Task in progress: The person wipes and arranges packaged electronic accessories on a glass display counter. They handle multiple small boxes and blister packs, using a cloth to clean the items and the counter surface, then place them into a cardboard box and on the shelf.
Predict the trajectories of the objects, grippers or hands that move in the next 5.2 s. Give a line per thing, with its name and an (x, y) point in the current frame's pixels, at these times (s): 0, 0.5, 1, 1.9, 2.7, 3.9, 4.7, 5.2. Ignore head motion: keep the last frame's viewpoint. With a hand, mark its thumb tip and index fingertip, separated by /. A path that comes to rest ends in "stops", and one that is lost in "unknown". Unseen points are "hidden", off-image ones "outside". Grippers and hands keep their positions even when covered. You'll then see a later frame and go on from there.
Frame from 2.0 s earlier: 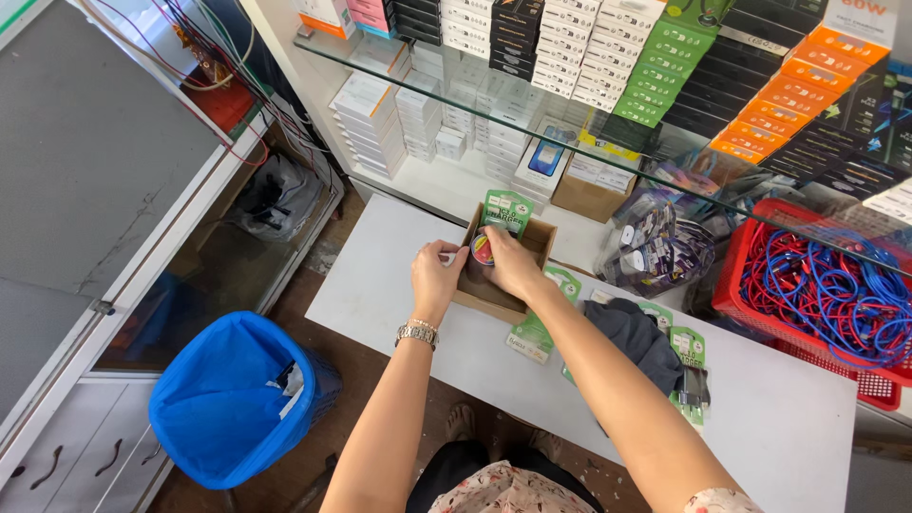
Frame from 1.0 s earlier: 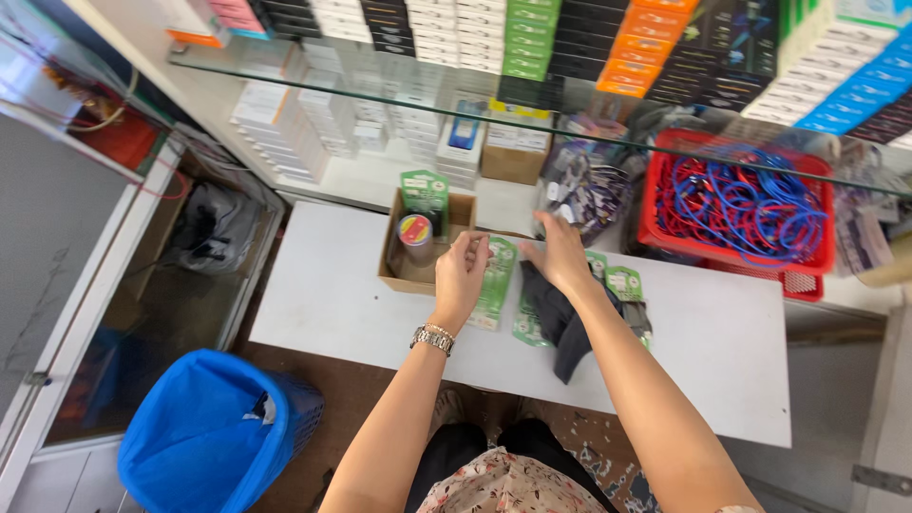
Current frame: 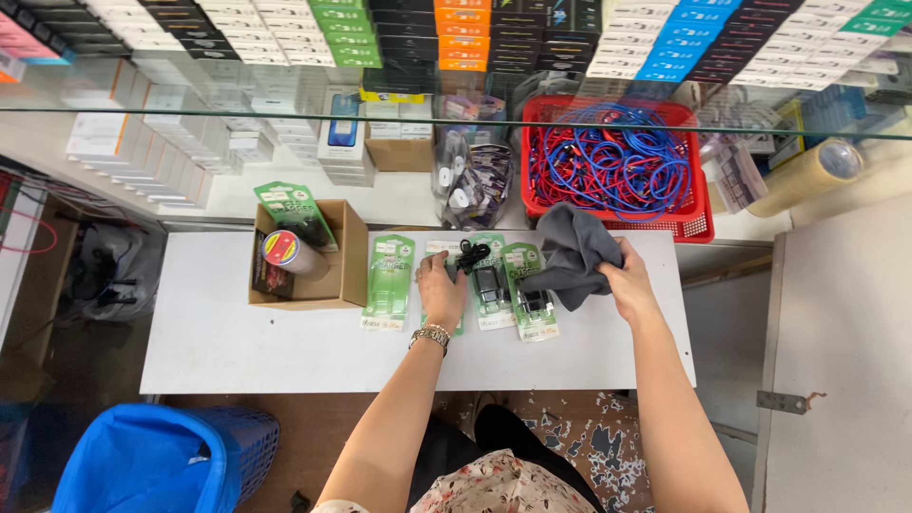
dark gray cloth: (573, 254) (584, 288) stops
green charger blister pack: (442, 278) (442, 278) (442, 278) (434, 283) (386, 292) (429, 236) (402, 249) (406, 259)
coiled black cable: (477, 254) (481, 244) (536, 265) (514, 283) (427, 312) stops
small thin black cable: (465, 249) (465, 249) (465, 249) (465, 249) (410, 197) (329, 294) stops
left hand: (459, 275)/(444, 255) (477, 262)/(469, 250) (490, 274)/(486, 262) (439, 291)/(414, 272) (402, 316)/(365, 273) (433, 260)/(427, 235) (408, 245)/(412, 224) (398, 251)/(389, 218)
right hand: (594, 264)/(596, 247) (590, 311)/(609, 280) (529, 252)/(522, 253) (501, 287)/(502, 287) (420, 223)/(421, 214) (478, 235)/(467, 233) (418, 279)/(418, 264) (412, 278)/(421, 244)

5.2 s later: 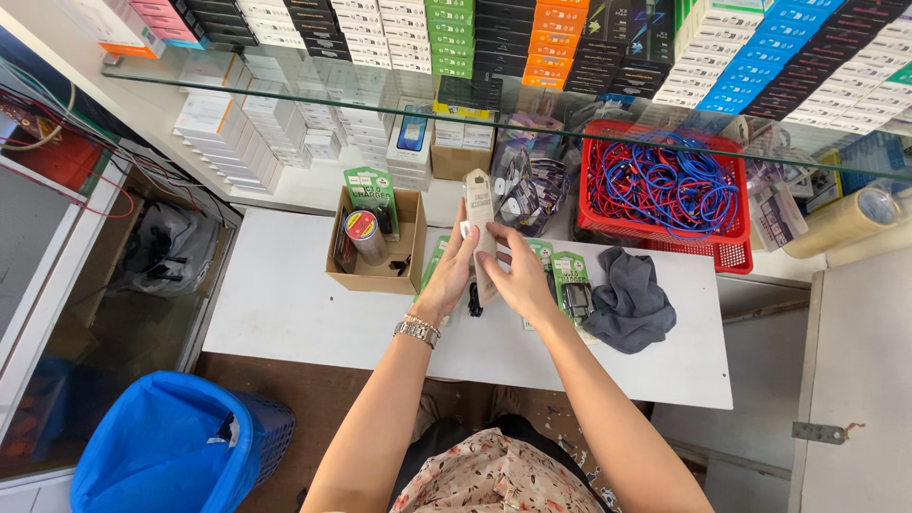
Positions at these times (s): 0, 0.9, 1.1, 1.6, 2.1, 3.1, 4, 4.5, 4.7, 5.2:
green charger blister pack: (480, 235) (491, 247) (497, 250) (497, 243) (484, 246) (482, 233) (481, 219) (511, 230) stops
coiled black cable: (475, 301) (475, 301) (475, 301) (475, 301) (475, 301) (493, 237) (483, 231) hidden hidden hidden
left hand: (473, 228)/(462, 201) (494, 240)/(477, 213) (501, 242)/(487, 216) (500, 244)/(491, 216) (484, 230)/(474, 208) (468, 232)/(455, 215) (490, 234)/(473, 207) (495, 226)/(488, 206) (494, 214)/(494, 198) (487, 214)/(484, 190)
right hand: (481, 255)/(490, 226) (486, 260)/(502, 236) (492, 265)/(509, 230) (496, 269)/(511, 227) (497, 251)/(502, 218) (491, 250)/(503, 224) (494, 261)/(492, 236) (501, 235)/(526, 203) (495, 243)/(527, 202) (490, 248)/(536, 193)

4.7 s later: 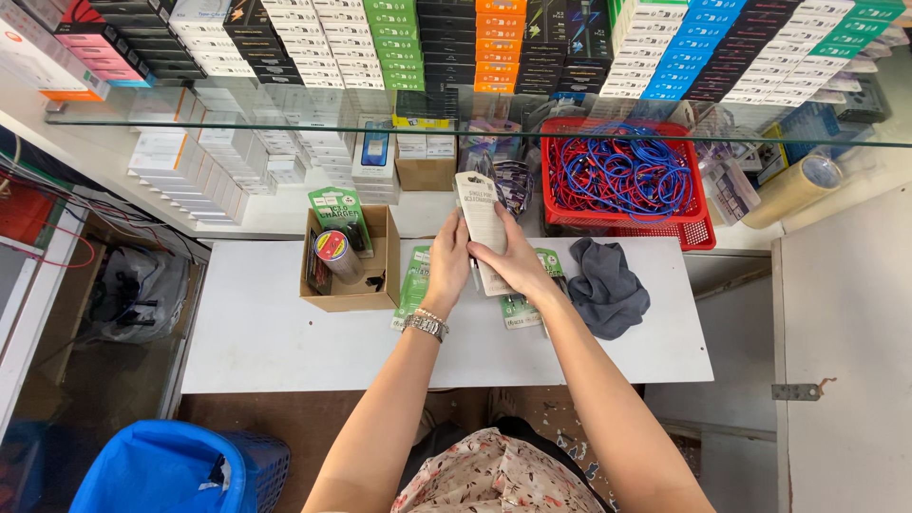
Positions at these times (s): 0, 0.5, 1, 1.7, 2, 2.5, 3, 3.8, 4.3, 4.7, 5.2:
green charger blister pack: (484, 234) (483, 231) (484, 234) (482, 247) (482, 249) (480, 252) (493, 208) (459, 204) (478, 220) (471, 237) (478, 259)
left hand: (465, 219)/(464, 204) (458, 219)/(453, 197) (459, 224)/(451, 198) (457, 212)/(451, 182) (454, 202)/(448, 189) (477, 208)/(478, 199) (464, 228)/(459, 216) (480, 208)/(450, 184) (501, 228)/(473, 187) (485, 208)/(470, 191) (498, 230)/(488, 212)
right hand: (470, 247)/(497, 204) (466, 253)/(504, 194) (469, 250)/(497, 194) (467, 264)/(501, 204) (466, 267)/(502, 208) (495, 220)/(497, 190) (536, 210)/(538, 190) (493, 229)/(495, 220) (503, 225)/(509, 210) (500, 230)/(507, 225) (510, 220)/(514, 218)

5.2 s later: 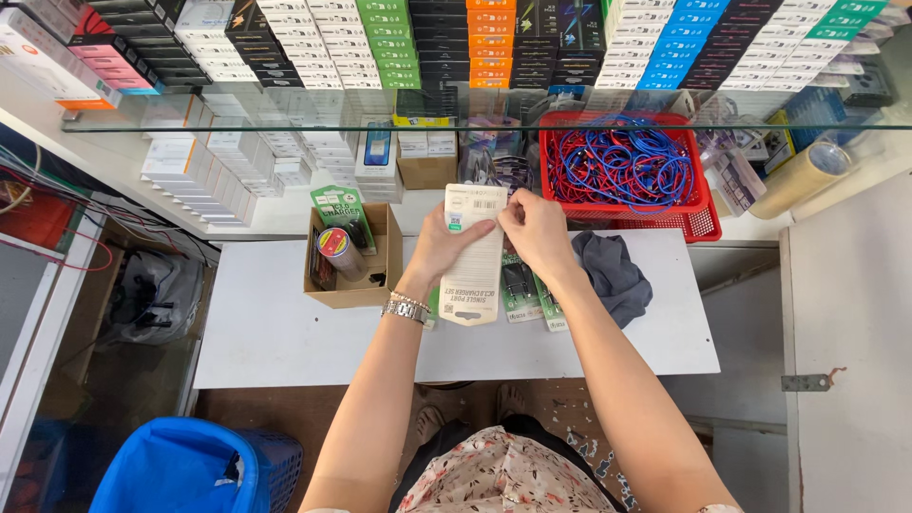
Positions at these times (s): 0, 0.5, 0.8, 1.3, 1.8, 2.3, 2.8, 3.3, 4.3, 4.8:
green charger blister pack: (472, 254) (465, 253) (470, 253) (481, 242) (491, 238) (457, 255) (461, 245) (461, 252) (441, 196) (443, 196)
left hand: (490, 224)/(481, 207) (477, 216)/(474, 213) (487, 221)/(481, 218) (454, 200)/(459, 185) (466, 234)/(460, 190) (466, 223)/(464, 225) (458, 216)/(456, 215) (466, 220)/(463, 222) (468, 220)/(448, 204) (456, 219)/(453, 206)
right hand: (503, 214)/(508, 212) (497, 214)/(496, 196) (502, 215)/(507, 209) (461, 228)/(483, 176) (476, 215)/(509, 161) (471, 231)/(482, 188) (487, 217)/(487, 186) (487, 212)/(497, 207) (482, 229)/(479, 213) (477, 231)/(478, 215)

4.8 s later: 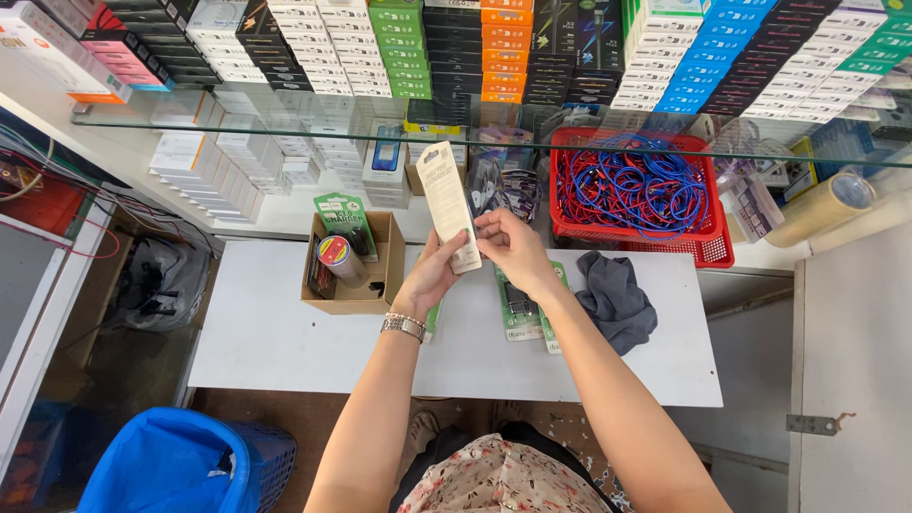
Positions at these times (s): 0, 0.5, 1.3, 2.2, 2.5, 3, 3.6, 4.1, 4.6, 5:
dark gray cloth: (617, 301) (617, 301) (617, 301) (617, 301) (617, 301) (617, 301) (617, 301) (602, 317) (519, 225) (497, 273)
green charger blister pack: (449, 208) (446, 212) (456, 204) (455, 194) (459, 197) (457, 215) (472, 235) (487, 236) (479, 218) (464, 224)
coiled black cable: hidden hidden hidden hidden hidden hidden (490, 244) (512, 238) hidden hidden
left hand: (461, 232)/(458, 218) (451, 233)/(458, 231) (474, 244)/(444, 218) (466, 228)/(444, 210) (477, 229)/(448, 213) (457, 223)/(466, 217) (467, 249)/(468, 233) (491, 250)/(492, 237) (493, 237)/(497, 222) (465, 238)/(449, 233)
right hand: (481, 246)/(483, 230) (470, 246)/(474, 233) (483, 241)/(488, 241) (492, 232)/(488, 230) (499, 228)/(500, 228) (480, 246)/(478, 248) (510, 203)/(495, 201) (600, 294)/(598, 282) (511, 227)/(517, 200) (490, 241)/(479, 236)

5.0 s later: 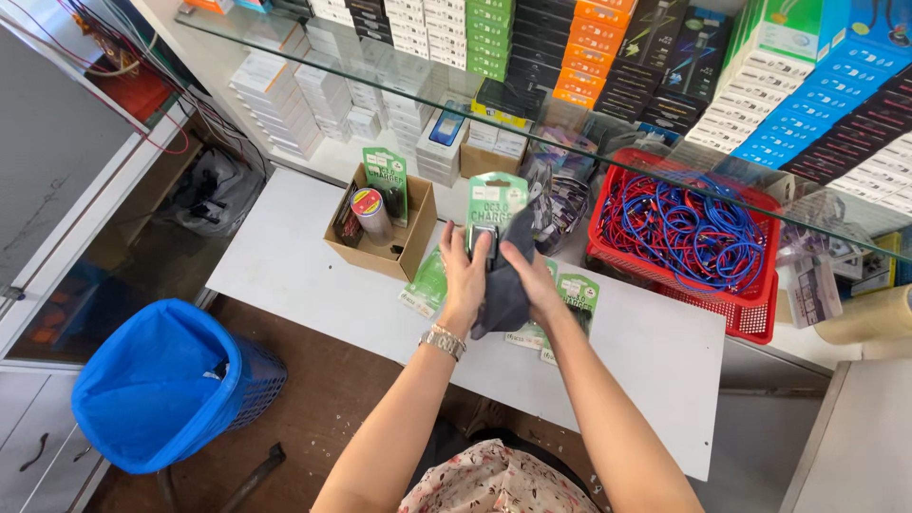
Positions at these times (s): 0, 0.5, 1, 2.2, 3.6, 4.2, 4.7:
dark gray cloth: (506, 282) (462, 313) (462, 313) (462, 313) (640, 338) (630, 336) (547, 262)
green charger blister pack: (493, 225) (440, 238) (362, 196) (411, 207) (405, 214) stops
green charger blister pack: (530, 316) (530, 316) (530, 316) (530, 316) (522, 306) (526, 282) (527, 253)
left hand: (486, 239)/(473, 229) (436, 246)/(426, 238) (314, 184)/(323, 176) (370, 227)/(355, 187) (512, 297)/(496, 291) (524, 294)/(521, 277) (528, 295)/(528, 284)
right hand: (510, 249)/(502, 241) (477, 253)/(485, 235) (399, 180)/(406, 173) (408, 212)/(430, 201) (580, 333)/(594, 308) (603, 352)/(652, 328) (537, 258)/(573, 236)

